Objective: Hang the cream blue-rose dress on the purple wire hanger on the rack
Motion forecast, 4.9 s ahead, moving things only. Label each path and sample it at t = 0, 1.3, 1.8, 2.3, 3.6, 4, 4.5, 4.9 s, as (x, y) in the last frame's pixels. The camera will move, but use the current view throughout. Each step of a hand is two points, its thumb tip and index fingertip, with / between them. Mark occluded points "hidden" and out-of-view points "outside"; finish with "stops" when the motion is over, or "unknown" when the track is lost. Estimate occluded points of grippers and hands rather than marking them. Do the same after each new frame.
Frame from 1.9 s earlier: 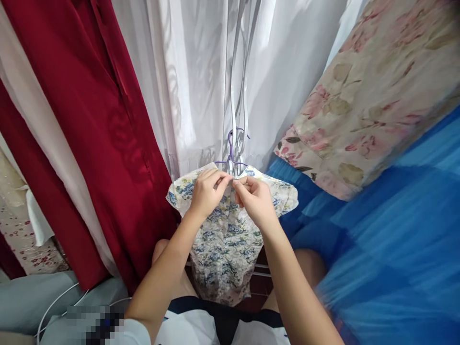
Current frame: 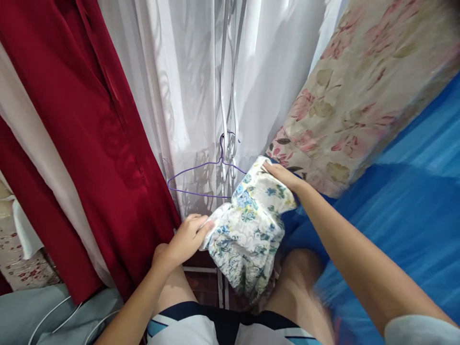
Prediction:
cream blue-rose dress: (248, 230) (242, 226) (238, 234) (235, 242) (230, 232) stops
purple wire hanger: (219, 177) (221, 162) (241, 179) (261, 197) (238, 178) stops
left hand: (213, 225)/(205, 238) (192, 169)/(191, 169) unknown
right hand: (261, 164)/(265, 175) (277, 162)/(278, 171) (230, 257)/(228, 211) (292, 233)/(296, 213) (246, 236)/(250, 248) (229, 247)/(232, 258) (234, 250)/(236, 256) (233, 249)/(236, 257)

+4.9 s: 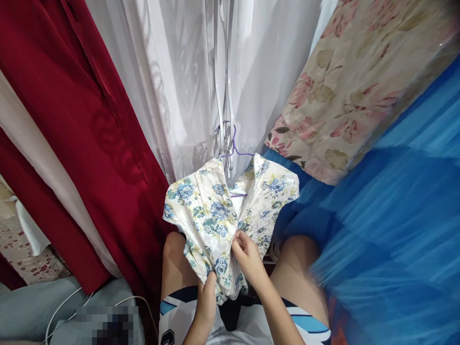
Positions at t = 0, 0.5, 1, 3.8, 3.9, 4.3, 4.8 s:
cream blue-rose dress: (227, 223) (242, 216) (238, 215) (268, 249) (273, 246) (253, 251) (239, 231)
right hand: (232, 239)/(234, 245) (232, 239)/(237, 252) (241, 164)/(240, 173) (283, 224)/(287, 232) (286, 222)/(292, 230) (248, 216)/(253, 219) (253, 191)/(254, 193)

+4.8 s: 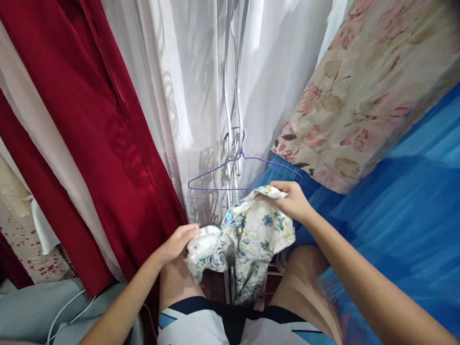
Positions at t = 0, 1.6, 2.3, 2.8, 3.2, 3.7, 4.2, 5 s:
cream blue-rose dress: (248, 238) (247, 230) hidden hidden hidden (223, 230) (232, 222) (225, 222)
purple wire hanger: (243, 172) (241, 169) hidden hidden hidden (228, 172) stops
left hand: (200, 233)/(197, 240) (192, 182)/(194, 183) unknown

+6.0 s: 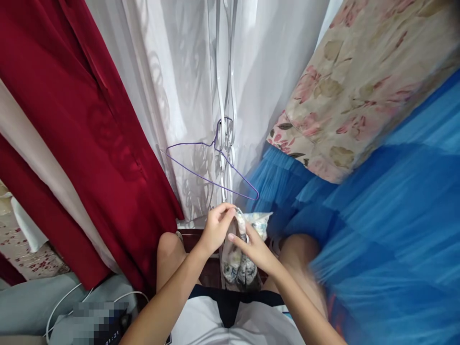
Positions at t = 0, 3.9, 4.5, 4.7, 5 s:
cream blue-rose dress: (241, 249) (223, 222) (245, 215) stops
left hand: (233, 209)/(235, 210) (190, 225)/(190, 215) (230, 249)/(229, 247) (237, 249)/(235, 249) (237, 242)/(235, 241)
right hand: (233, 236)/(233, 227) (224, 229)/(227, 238) (231, 242)/(237, 255) (232, 236)/(237, 250) (236, 238)/(239, 251)

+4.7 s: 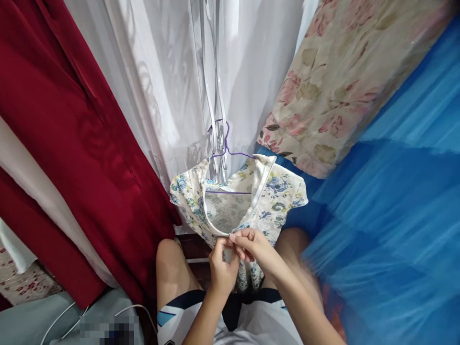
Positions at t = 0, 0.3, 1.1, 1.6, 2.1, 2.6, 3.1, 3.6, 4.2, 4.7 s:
cream blue-rose dress: (241, 216) (239, 216) (234, 219) (237, 213) (232, 215) (230, 205) (256, 217) (254, 260) (228, 227) (219, 223)
left hand: (235, 249)/(234, 250) (235, 243)/(233, 242) (226, 216)/(228, 207) (229, 175)/(229, 178) (235, 176)/(233, 182) (173, 164)/(174, 168) (221, 211)/(222, 214) (257, 215)/(255, 218) (176, 199)/(179, 199) (179, 185)/(177, 191)
right hand: (230, 236)/(235, 250) (233, 239)/(237, 251) (235, 174)/(234, 180) (232, 178)/(237, 184) (239, 178)/(244, 187) (233, 204)/(239, 212) (288, 215)/(284, 218) (248, 230)/(250, 243) (251, 188)/(243, 178) (246, 191)/(236, 181)

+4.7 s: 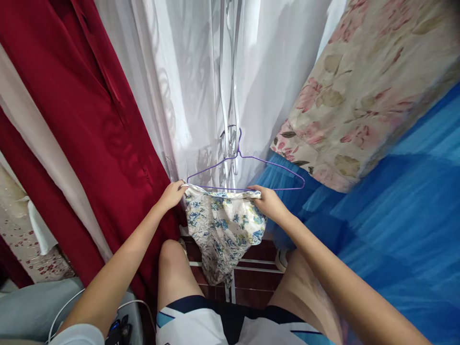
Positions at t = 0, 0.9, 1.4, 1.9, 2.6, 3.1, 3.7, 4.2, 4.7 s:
cream blue-rose dress: (225, 228) (241, 232) (249, 229) (242, 232) hidden hidden (217, 223) (230, 215) (232, 226)
purple wire hanger: (242, 172) (242, 172) (238, 170) (237, 171) hidden hidden (226, 175) stops
left hand: (188, 187)/(186, 192) (199, 180)/(202, 181) (207, 172)/(210, 168) (187, 178)/(187, 183) unknown
right hand: (256, 199)/(245, 187) (285, 185)/(285, 182) (294, 194)/(294, 202) (304, 179)/(278, 186) unknown

